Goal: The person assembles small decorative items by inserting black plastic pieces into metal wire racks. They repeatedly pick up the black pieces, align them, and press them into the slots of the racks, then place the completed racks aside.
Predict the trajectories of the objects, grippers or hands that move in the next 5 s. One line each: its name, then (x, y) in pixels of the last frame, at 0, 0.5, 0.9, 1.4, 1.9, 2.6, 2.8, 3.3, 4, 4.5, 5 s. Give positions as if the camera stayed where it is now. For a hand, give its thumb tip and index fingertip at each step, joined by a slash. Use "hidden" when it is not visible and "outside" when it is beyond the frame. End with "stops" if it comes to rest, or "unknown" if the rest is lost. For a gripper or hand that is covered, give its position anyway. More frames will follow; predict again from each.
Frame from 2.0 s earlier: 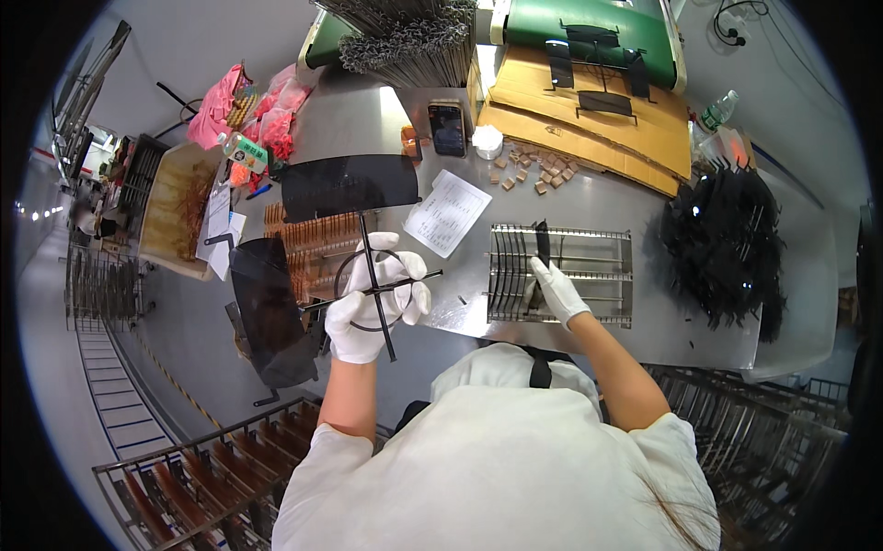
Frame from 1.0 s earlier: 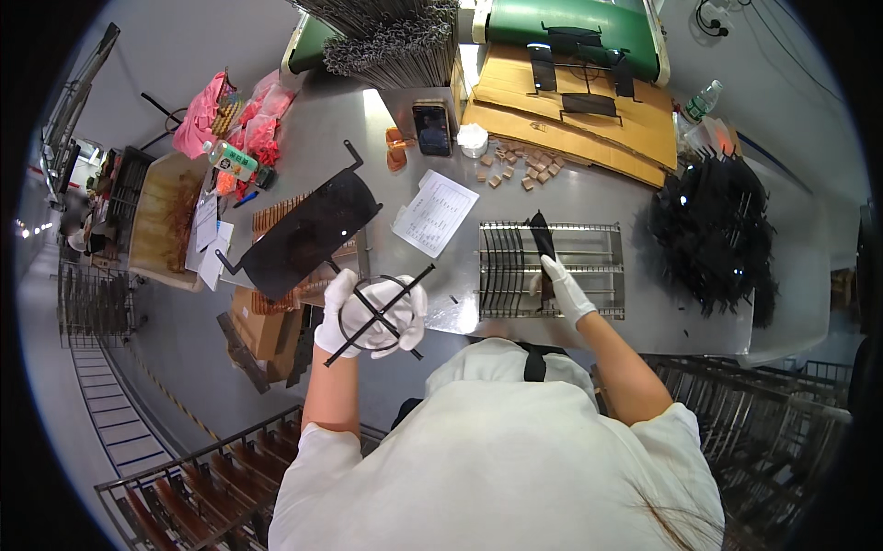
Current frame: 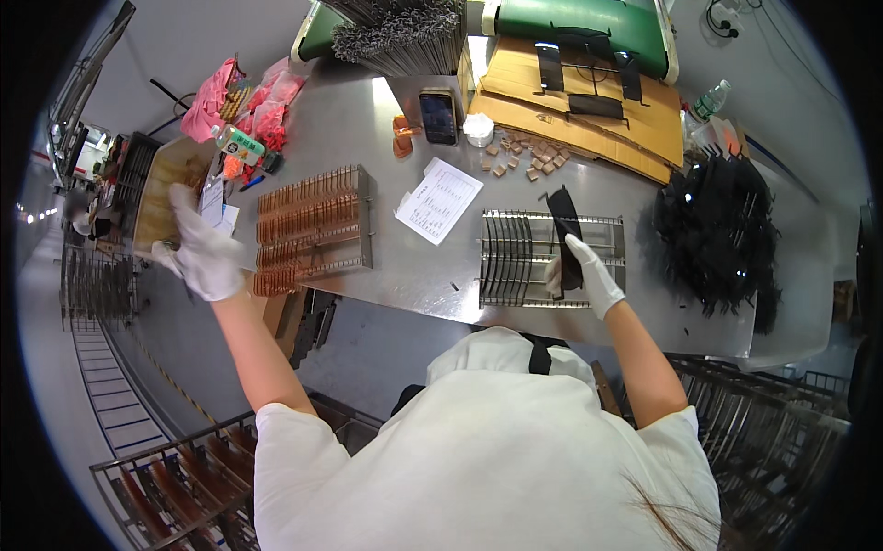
dark visor lens: (568, 237) (533, 242) hidden hidden hidden hidden hidden hidden hidden hidden hidden
black ring-and-cross plastic sprue: (590, 69) (590, 69) (590, 69) (564, 94) (630, 214) (344, 201) (357, 208) (410, 209) (380, 240) (456, 266) (413, 276)
dark visor lens: (595, 106) (595, 106) (577, 95) (567, 123) (634, 309) (552, 243) (554, 246) (546, 247) hidden hidden hidden
dark visor lens: (631, 79) (631, 79) (631, 79) (559, 75) (712, 182) (432, 118) (448, 131) (487, 159) (557, 242) hidden hidden
dark visor lens: (581, 39) (581, 39) (581, 39) (595, 83) (605, 127) (260, 129) (278, 132) (332, 123) (368, 133) (505, 198) (565, 253)
dark visor lens: (549, 67) (549, 67) (549, 67) (528, 81) (454, 124) (253, 296) (263, 299) (301, 283) (268, 256) (367, 199) (358, 186)
left hand: (191, 266)/(213, 226) (455, 199)/(455, 188) (562, 279)/(552, 217) (557, 261)/(543, 204) (626, 230)/(646, 162) (341, 244)/(314, 129) (357, 249)/(332, 134) (417, 234)/(402, 137) (338, 253)/(401, 171) (427, 225)/(499, 255) (386, 230)/(462, 289)
right hand: (564, 233)/(549, 267) (518, 252)/(544, 225) (580, 147)/(583, 115) (580, 167)/(584, 140) (603, 231)/(608, 196) (550, 249)/(545, 234) (549, 249)/(547, 231) (532, 260)/(557, 223) (552, 248)/(541, 260) (511, 253)/(546, 179) (563, 245)/(550, 254)

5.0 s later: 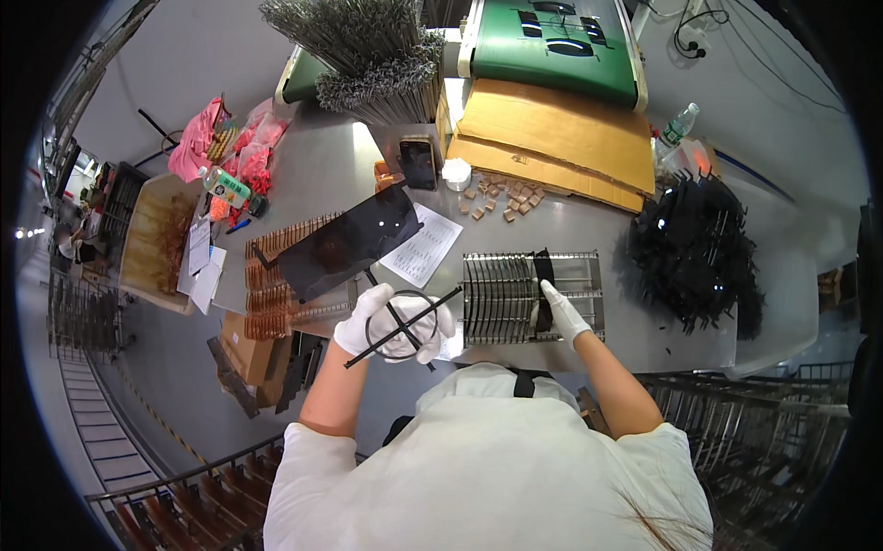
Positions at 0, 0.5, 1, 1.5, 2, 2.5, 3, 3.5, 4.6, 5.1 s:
black ring-and-cross plastic sprue: (403, 326) (420, 329) (464, 345) hidden hidden hidden hidden hidden hidden hidden
dark visor lens: (348, 242) (370, 246) (482, 258) (558, 281) hidden hidden hidden hidden hidden hidden
black ring-and-cross plastic sprue: hidden hidden hidden hidden hidden (714, 246) (589, 242) (467, 214) (445, 285) (372, 316)
dark visor lens: hidden hidden hidden hidden hidden (698, 279) (604, 333) (533, 270) hidden hidden
dark visor lens: hidden hidden hidden hidden hidden hidden (658, 223) (506, 149) (483, 228) (563, 282)
dark visor lens: hidden hidden hidden hidden hidden hidden (584, 133) (415, 127) (384, 201) (343, 201)
dark visor lens: hidden hidden hidden hidden hidden hidden (535, 241) (409, 292) (366, 350) (269, 347)
left hand: (374, 281)/(447, 333) (404, 274)/(465, 337) (486, 319)/(485, 364) (162, 275)/(182, 234) (538, 282)/(537, 252) (548, 318)/(547, 265) (566, 274)/(565, 205) (498, 251)/(488, 170) (467, 306)/(450, 235) (333, 338)/(374, 253)
right hand: (541, 282)/(529, 291) (530, 281)/(533, 278) (508, 295)/(504, 231) (556, 275)/(545, 305) (530, 287)/(553, 267) (693, 299)/(702, 265) (638, 330)/(624, 296) (535, 294)/(534, 248) (517, 305)/(552, 234) (560, 276)/(549, 280)

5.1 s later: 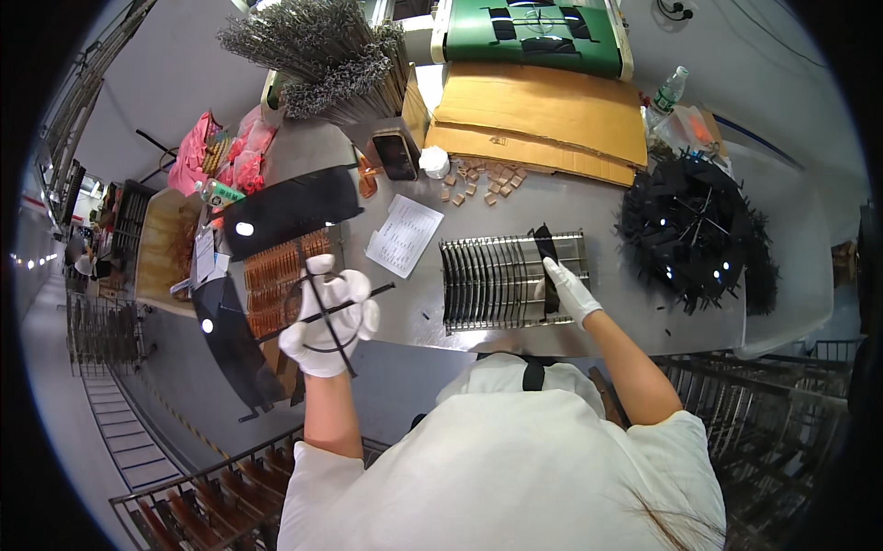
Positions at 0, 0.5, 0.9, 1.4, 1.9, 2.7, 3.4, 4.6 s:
black ring-and-cross plastic sprue: (324, 313) (414, 310) (356, 343) (423, 321) (339, 362) hidden hidden hidden
dark visor lens: (291, 211) (406, 226) (558, 253) hidden hidden hidden hidden hidden
dark visor lens: (237, 344) (316, 300) (283, 268) (350, 254) (564, 240) hidden hidden hidden
black ring-and-cross plastic sprue: (700, 218) (700, 218) (700, 218) (700, 218) (700, 218) (700, 218) (640, 181) (371, 245)
dark visor lens: hidden hidden hidden hidden hidden hidden (630, 264) (542, 270)
dark visor lens: hidden hidden hidden hidden hidden hidden (588, 158) (302, 331)
left hand: (291, 334)/(326, 254) (381, 283)/(444, 280) (308, 312)/(406, 345) (390, 269)/(463, 317) (386, 353)/(391, 361) (541, 278)/(534, 229) (554, 261)/(543, 201) (387, 259)/(355, 185)
right hand: (542, 259)/(536, 263) (500, 276)/(522, 217) (546, 255)/(535, 254) (517, 262)/(539, 228) (548, 254)/(534, 254) (584, 241)/(603, 222) (643, 286)/(641, 247) (536, 272)/(557, 248)

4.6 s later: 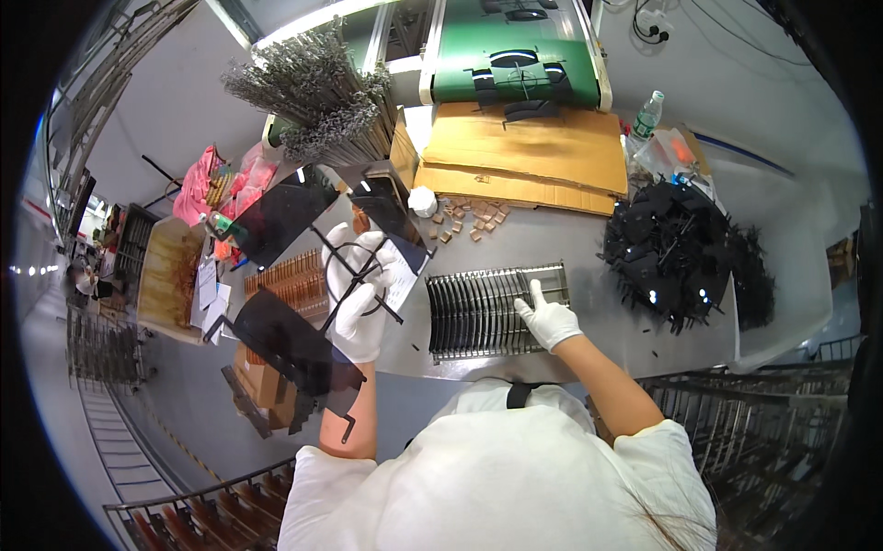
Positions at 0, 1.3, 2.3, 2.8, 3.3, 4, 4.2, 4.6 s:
black ring-and-cross plastic sprue: (357, 277) (369, 295) (367, 329) (377, 328) (434, 367) (399, 354) (411, 349) (441, 345)
dark visor lens: (388, 215) (397, 246) (535, 283) (543, 300) hidden hidden hidden hidden
dark visor lens: (283, 214) (295, 229) (347, 226) (357, 233) (472, 328) (547, 295) stops
dark visor lens: (297, 350) (312, 356) (272, 338) (282, 340) (384, 282) (332, 285) (345, 281) (384, 270)
left hand: (372, 289)/(345, 224) (384, 300)/(367, 237) (327, 329)/(376, 282) (342, 321)/(394, 284) (406, 330)/(477, 368) (359, 311)/(438, 353) (374, 302)/(451, 347) (419, 293)/(480, 345)
right hand: (520, 303)/(542, 279) (420, 526)/(404, 517) (524, 307)/(509, 292) (530, 294)/(535, 293) (497, 341)/(486, 292) (544, 291)/(544, 285) (537, 299)/(540, 287) (550, 295)/(553, 283)

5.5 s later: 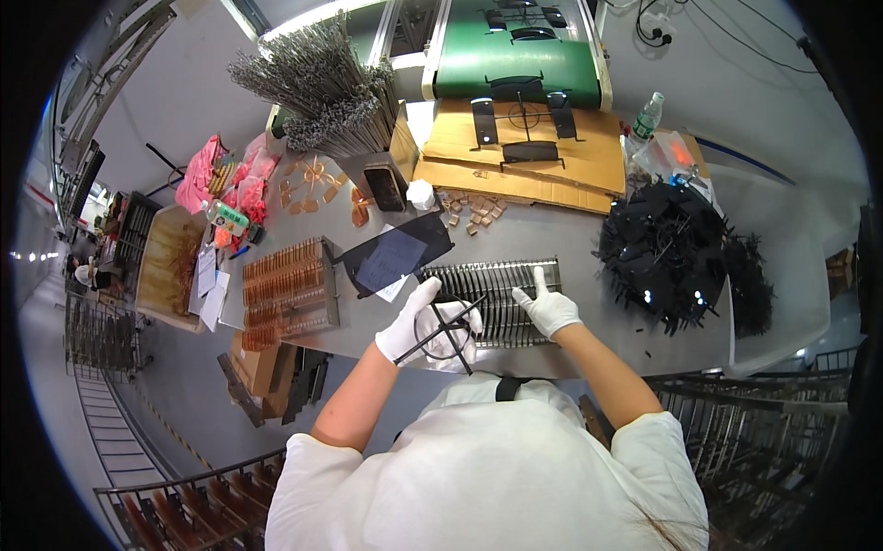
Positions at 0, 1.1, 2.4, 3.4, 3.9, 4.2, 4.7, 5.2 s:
dark visor lens: (396, 253) (548, 294) hidden hidden hidden hidden hidden hidden
black ring-and-cross plastic sprue: (524, 116) (524, 116) (450, 221) (352, 268) (436, 286) (409, 321) (366, 293) (431, 339)
dark visor lens: (530, 152) (530, 152) (515, 267) (547, 286) hidden hidden hidden hidden
dark visor lens: (561, 116) (561, 116) (463, 150) (399, 202) (487, 239) (527, 277) (558, 290) hidden
dark visor lens: (517, 87) (517, 87) (354, 185) (279, 193) (387, 194) (417, 206) (351, 194) (480, 311)
dark visor lens: (484, 121) (484, 121) (407, 319) (278, 342) (344, 331) (297, 309) (268, 302) (400, 242)
left hand: (428, 273)/(477, 329) (399, 242)/(416, 246) (487, 236)/(450, 179) (362, 284)/(342, 215) (453, 303)/(448, 246) (378, 327)/(422, 279) (337, 284)/(382, 247) (398, 288)/(461, 356)
right hand: (519, 289)/(544, 270) (536, 293)/(544, 288) (548, 272)/(548, 228) (548, 293)/(551, 281) (522, 297)/(553, 232) (522, 317)/(516, 278) (548, 287)/(550, 293) (511, 327)/(494, 293)

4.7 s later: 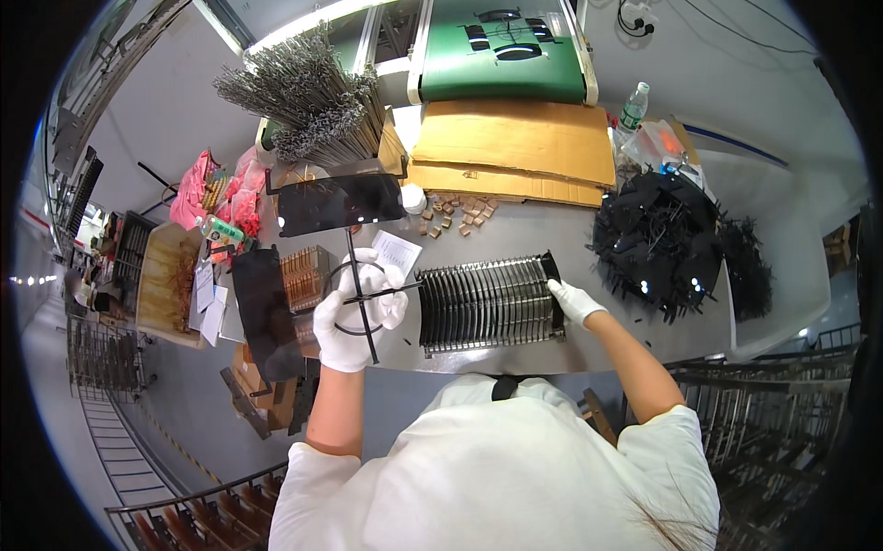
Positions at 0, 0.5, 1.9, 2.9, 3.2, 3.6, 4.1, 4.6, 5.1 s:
black ring-and-cross plastic sprue: (360, 299) (426, 342) hidden hidden hidden hidden hidden hidden hidden
dark visor lens: (339, 202) (475, 312) hidden hidden hidden hidden hidden hidden hidden
dark visor lens: (265, 314) (390, 248) (576, 276) hidden hidden hidden hidden hidden hidden
thin metal rod: hidden hidden hidden hidden hidden hidden (363, 356) (410, 336) (424, 338)
left hand: (330, 292)/(372, 253) (390, 292)/(457, 356) (151, 317)/(157, 278) (264, 83)/(262, 81) (250, 82)/(246, 78) (127, 173)/(140, 162) (371, 344)/(373, 344) (424, 333)/(423, 332) (406, 337)/(411, 330)
right hand: (543, 283)/(545, 289) (506, 325)/(488, 292) (574, 276)/(568, 270) (529, 283)/(544, 247) (534, 283)/(547, 247) (538, 279)/(549, 243) (452, 337)/(424, 313) (451, 330)/(428, 308) (518, 304)/(492, 276)

